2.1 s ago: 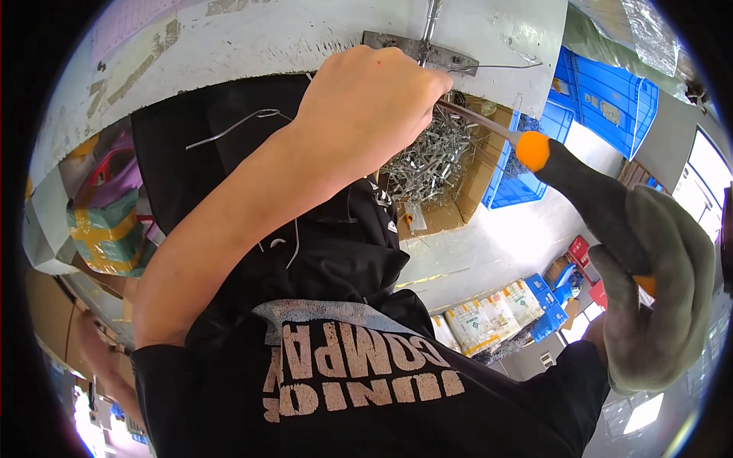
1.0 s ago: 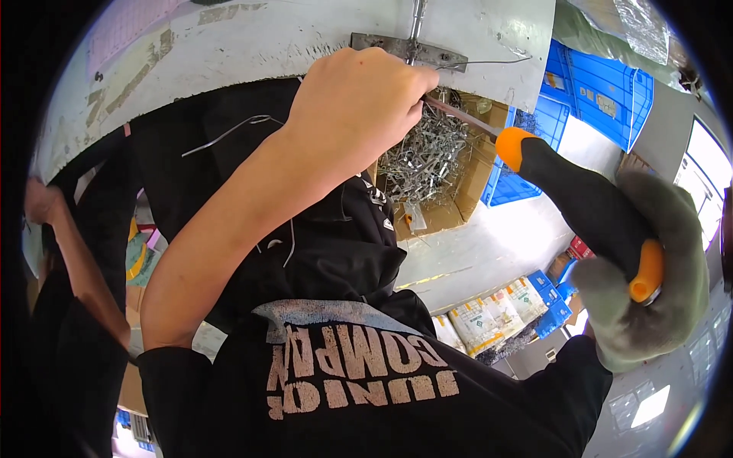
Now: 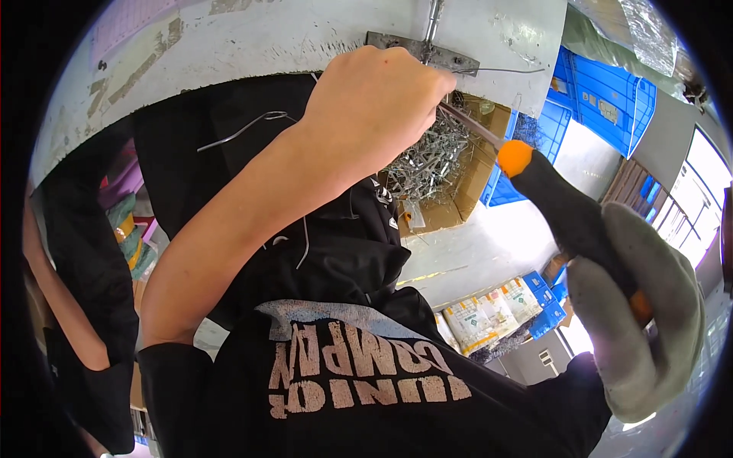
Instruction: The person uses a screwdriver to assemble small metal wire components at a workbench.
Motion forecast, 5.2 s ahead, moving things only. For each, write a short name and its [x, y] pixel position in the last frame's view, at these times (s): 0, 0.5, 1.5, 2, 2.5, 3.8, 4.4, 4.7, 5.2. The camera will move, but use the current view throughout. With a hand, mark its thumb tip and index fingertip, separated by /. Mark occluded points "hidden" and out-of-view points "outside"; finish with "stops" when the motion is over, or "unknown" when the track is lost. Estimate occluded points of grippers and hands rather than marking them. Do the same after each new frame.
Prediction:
black and orange screwdriver: [518, 160] [528, 159] [533, 168] [542, 154] hidden hidden hidden hidden hidden
left hand: [424, 103]/[428, 91] [425, 101]/[436, 87] [429, 104]/[439, 95] [434, 102]/[435, 94] [439, 102]/[437, 92] [440, 104]/[434, 93] [434, 107]/[430, 95] [432, 107]/[426, 95] unknown
right hand: [566, 294]/[599, 249] [592, 262]/[624, 194] [584, 277]/[614, 237] [588, 275]/[629, 197] unknown

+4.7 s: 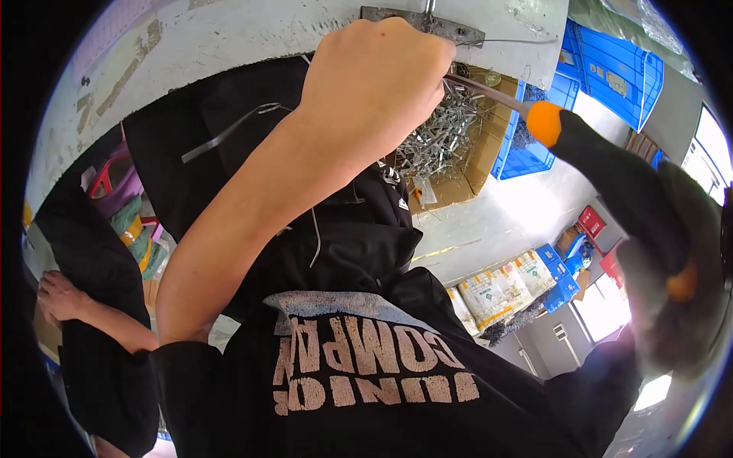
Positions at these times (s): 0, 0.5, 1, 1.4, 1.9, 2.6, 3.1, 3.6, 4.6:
black and orange screwdriver: hidden hidden hidden hidden [575, 136] [509, 1] outside stops
metal link with wire springs: [371, 92] [373, 91] [375, 91] [380, 93] [386, 88] [394, 121] [399, 126] [392, 131] [387, 173]

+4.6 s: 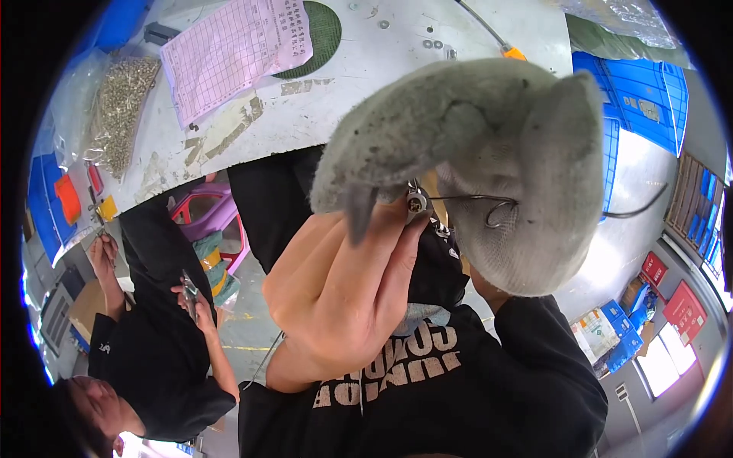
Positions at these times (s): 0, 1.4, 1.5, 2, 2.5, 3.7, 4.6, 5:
metal link with wire springs: [407, 214] [306, 228] [296, 231] [310, 248] [320, 257] [216, 215] [301, 166] [518, 239]
left hand: [407, 227]/[397, 213] [328, 209]/[316, 190] [323, 213]/[312, 196] [328, 235]/[326, 218] [343, 247]/[339, 231] [173, 208]/[185, 184] [237, 224]/[259, 220] [312, 224]/[323, 226]
right hand: [424, 173]/[445, 113] [341, 116]/[352, 159] [337, 114]/[340, 167] [419, 105]/[295, 135] [287, 196]/[318, 216] [261, 215]/[242, 176] [295, 191]/[275, 154] [529, 232]/[519, 219]

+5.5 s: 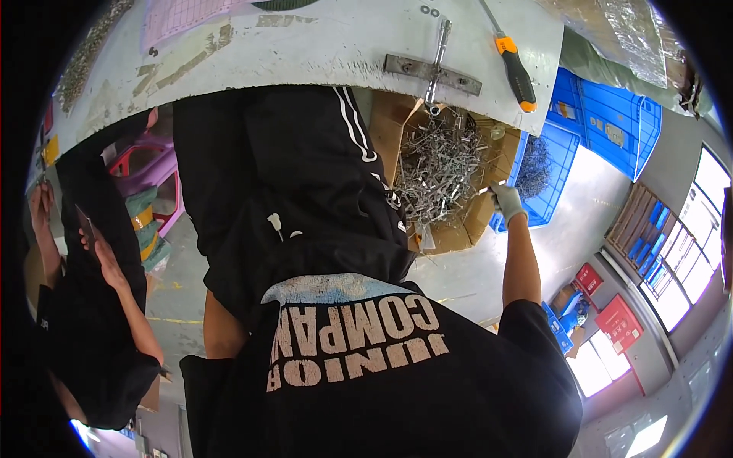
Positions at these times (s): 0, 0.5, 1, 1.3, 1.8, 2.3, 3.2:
metal link with wire springs: [490, 190] [491, 151] hidden hidden hidden hidden hidden
left hand: [256, 219]/[265, 226] [259, 252]/[266, 260] [237, 234]/[246, 242] [220, 200]/[230, 208] [223, 198]/[231, 206] [243, 197]/[243, 191] [255, 182]/[257, 187]
right hand: [490, 179]/[491, 191] [491, 136]/[494, 153] [477, 150]/[479, 149] [420, 179]/[412, 168] [452, 112]/[463, 85] [397, 68]/[408, 25] [398, 64]/[411, 25]

